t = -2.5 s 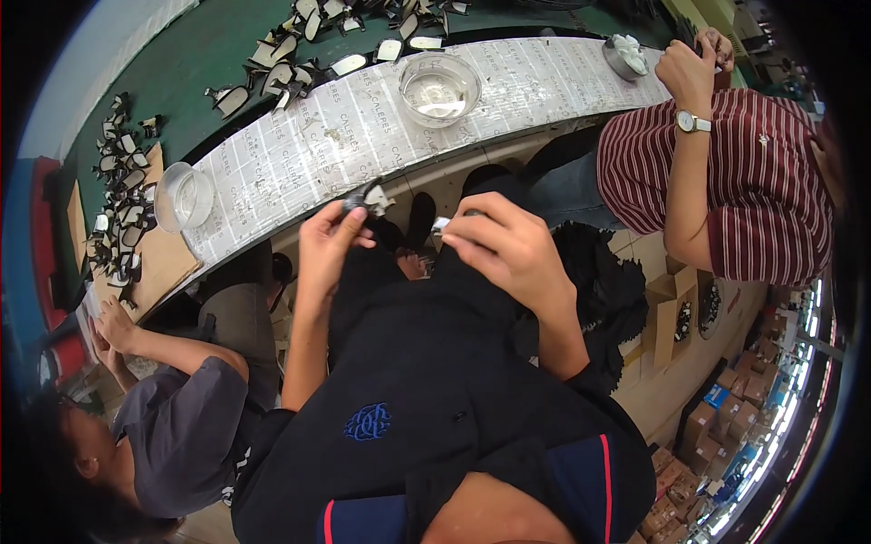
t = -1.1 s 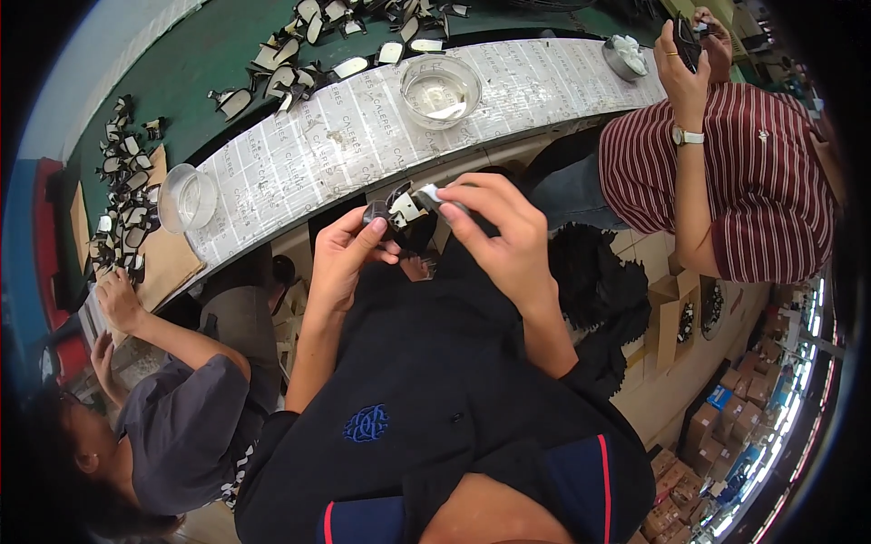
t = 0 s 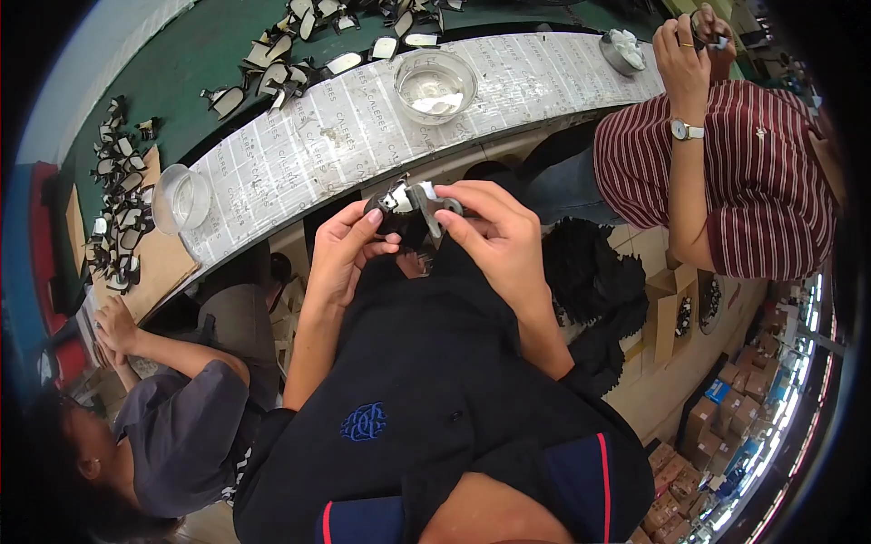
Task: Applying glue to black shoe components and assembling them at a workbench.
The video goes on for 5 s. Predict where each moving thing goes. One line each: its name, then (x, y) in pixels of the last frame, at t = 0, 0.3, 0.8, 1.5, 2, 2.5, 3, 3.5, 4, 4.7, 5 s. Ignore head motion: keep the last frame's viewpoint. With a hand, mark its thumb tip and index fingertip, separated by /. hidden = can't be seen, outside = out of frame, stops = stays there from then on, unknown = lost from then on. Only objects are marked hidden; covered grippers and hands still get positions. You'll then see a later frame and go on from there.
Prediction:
small metal tool with white pad: (430, 205) (419, 215) (430, 196) (461, 214) (475, 215) (459, 202) (448, 201) (439, 202) (447, 203) (413, 201) (414, 204)
black and white shoe component: (392, 203) (391, 203) (324, 164) (163, 82) hidden hidden hidden hidden hidden hidden hidden
black and white shoe component: (274, 78) (274, 78) (274, 78) hidden hidden hidden (258, 91) (312, 151) (350, 165) (389, 196) (392, 199)
right hand: (444, 218)/(442, 190) (426, 230)/(426, 202) (436, 224)/(440, 197) (468, 226)/(470, 212) (483, 227)/(485, 211) (470, 213)/(471, 197) (458, 211)/(458, 194) (450, 211)/(449, 196) (464, 203)/(459, 182) (427, 239)/(424, 210) (428, 235)/(424, 209)

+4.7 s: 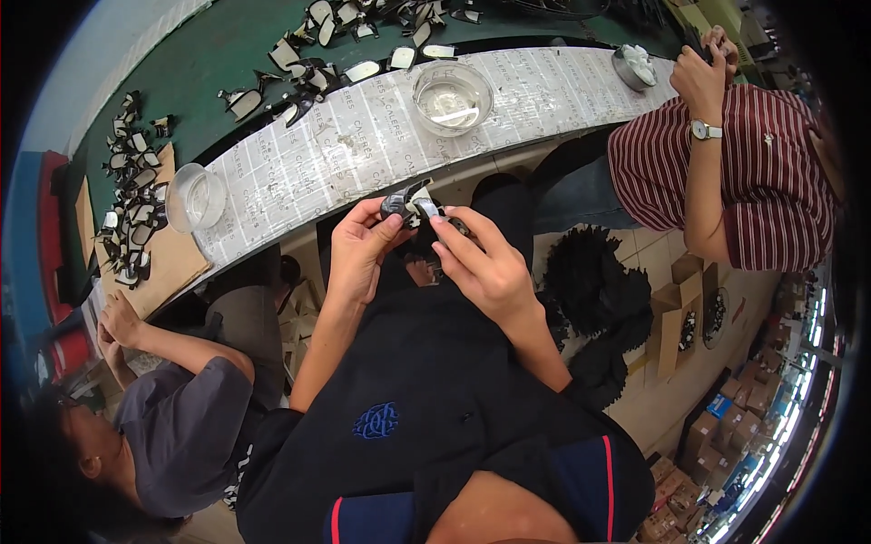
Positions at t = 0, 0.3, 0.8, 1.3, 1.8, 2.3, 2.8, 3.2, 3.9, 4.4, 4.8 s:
small metal tool with white pad: (430, 211) (431, 214) (445, 206) (439, 196) (457, 199) (432, 210) (443, 210) (470, 187) (465, 224) (476, 213) (459, 214)
right hand: (442, 248)/(441, 220) (443, 244)/(440, 218) (466, 227)/(460, 203) (452, 223)/(447, 198) (472, 218)/(475, 192) (440, 238)/(444, 210) (455, 232)/(458, 208) (480, 207)/(483, 185) (472, 234)/(473, 221) (482, 224)/(484, 210) (468, 221)/(469, 207)

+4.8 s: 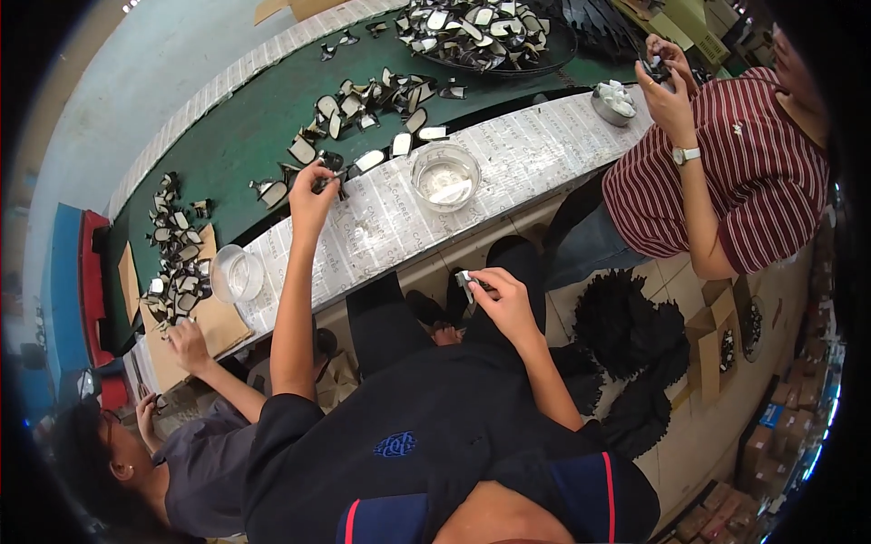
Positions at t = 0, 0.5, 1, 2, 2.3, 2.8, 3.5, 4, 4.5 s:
small metal tool with white pad: (465, 280) (464, 283) (464, 283) (420, 280) (422, 282) (438, 273) (440, 261) (446, 272) (423, 283)
black and white shoe component: (324, 182) (329, 197) (333, 249) (407, 272) (408, 273) (412, 275) (420, 277) (416, 274) (411, 273)
left hand: (336, 181)/(329, 174) (347, 201)/(324, 188) (342, 259)/(322, 243) (400, 283)/(396, 271) (399, 283)/(397, 272) (402, 285)/(401, 275) (409, 289)/(404, 277) (396, 283)/(401, 273) (397, 284)/(401, 277)
right hand: (474, 286)/(473, 274) (473, 288)/(473, 276) (473, 289)/(472, 277) (431, 309)/(426, 289) (436, 302)/(431, 282) (458, 289)/(452, 270) (449, 285)/(446, 266) (459, 285)/(457, 264) (435, 303)/(434, 281)

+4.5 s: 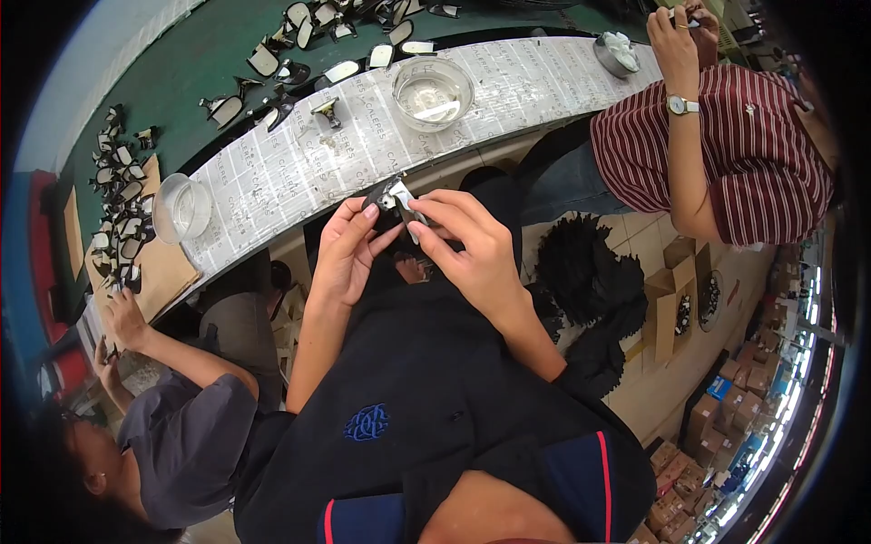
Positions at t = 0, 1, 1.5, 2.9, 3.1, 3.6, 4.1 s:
small metal tool with white pad: (407, 208) (448, 186) (435, 189) (461, 197) (461, 195) (455, 173) (409, 193)
black and white shoe component: (386, 197) (394, 196) (404, 208) hidden hidden hidden hidden
black and white shoe component: (327, 112) (327, 112) (327, 112) (328, 128) (317, 140) (356, 193) (383, 195)
left hand: (370, 209)/(375, 201) (373, 206)/(378, 201) (389, 215)/(387, 208) (327, 128)/(324, 118) (311, 135)/(322, 130) (352, 203)/(358, 194) (374, 206)/(384, 195)
right hand: (419, 233)/(420, 206) (461, 206)/(466, 181) (443, 211)/(446, 188) (471, 204)/(471, 187) (469, 204)/(469, 186) (472, 187)/(470, 170) (421, 221)/(422, 199)

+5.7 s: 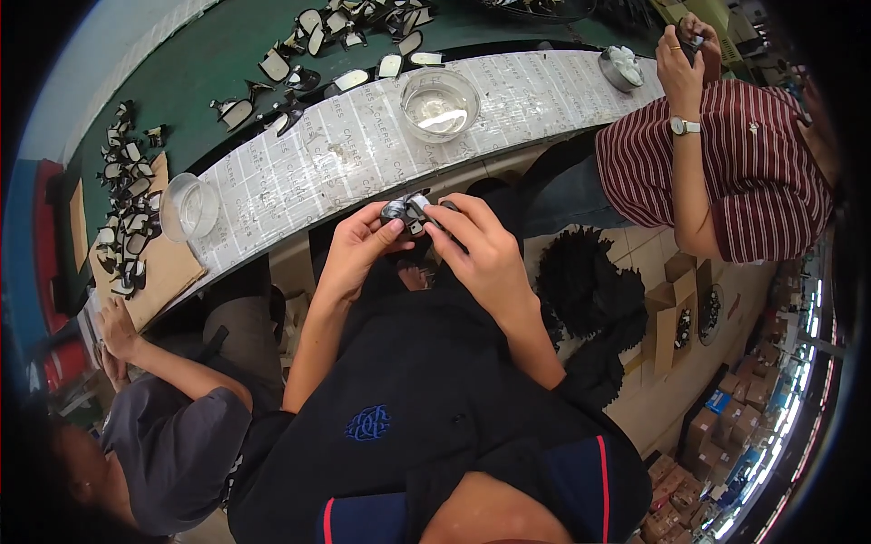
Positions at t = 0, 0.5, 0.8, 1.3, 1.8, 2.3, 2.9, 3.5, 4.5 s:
small metal tool with white pad: (425, 205) (450, 193) (443, 197) (427, 205) (451, 200) (425, 218) (441, 206) (440, 204) (423, 210)
right hand: (436, 233)/(437, 210) (461, 213)/(463, 193) (456, 217)/(458, 195) (436, 228)/(438, 205) (462, 214)/(467, 192) (437, 235)/(441, 213) (447, 230)/(454, 207) (446, 230)/(452, 207) (436, 236)/(437, 210)

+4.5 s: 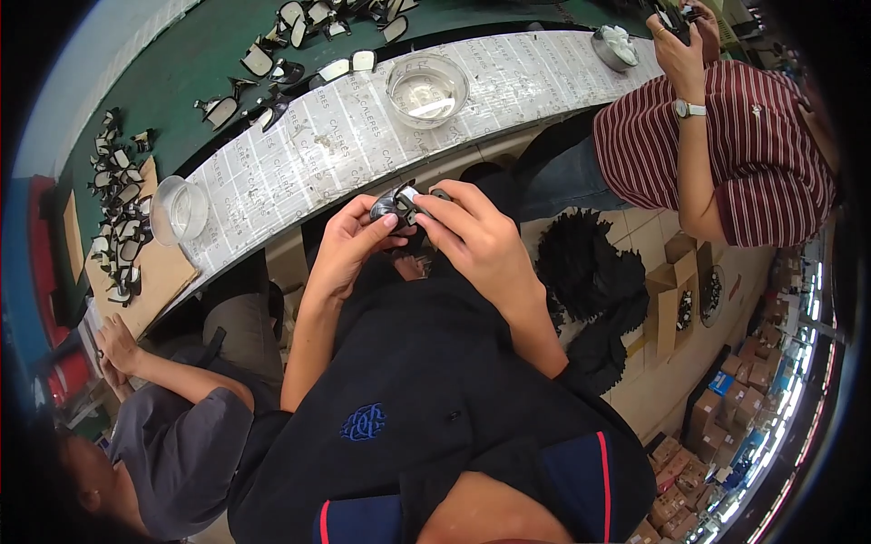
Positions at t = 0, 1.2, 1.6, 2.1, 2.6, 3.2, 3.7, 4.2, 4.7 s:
small metal tool with white pad: (412, 199) (470, 202) (446, 197) (429, 197) (428, 197) (462, 181) (487, 193) (495, 194) (488, 187)
black and white shoe component: (393, 207) (400, 206) (412, 208) (403, 208) (404, 205) (412, 205) (369, 159) hidden hidden
left hand: (391, 217)/(392, 209) (377, 211)/(397, 202) (403, 214)/(410, 210) (399, 214)/(404, 209) (400, 213)/(404, 209) (392, 209)/(404, 205) (352, 164)/(361, 151) outside (376, 62)/(356, 59)
right hand: (427, 225)/(426, 198) (488, 206)/(487, 194) (460, 224)/(460, 201) (439, 225)/(441, 200) (437, 224)/(437, 202) (471, 201)/(474, 181) (501, 202)/(501, 188) (510, 203)/(509, 189) (501, 192)/(500, 180)

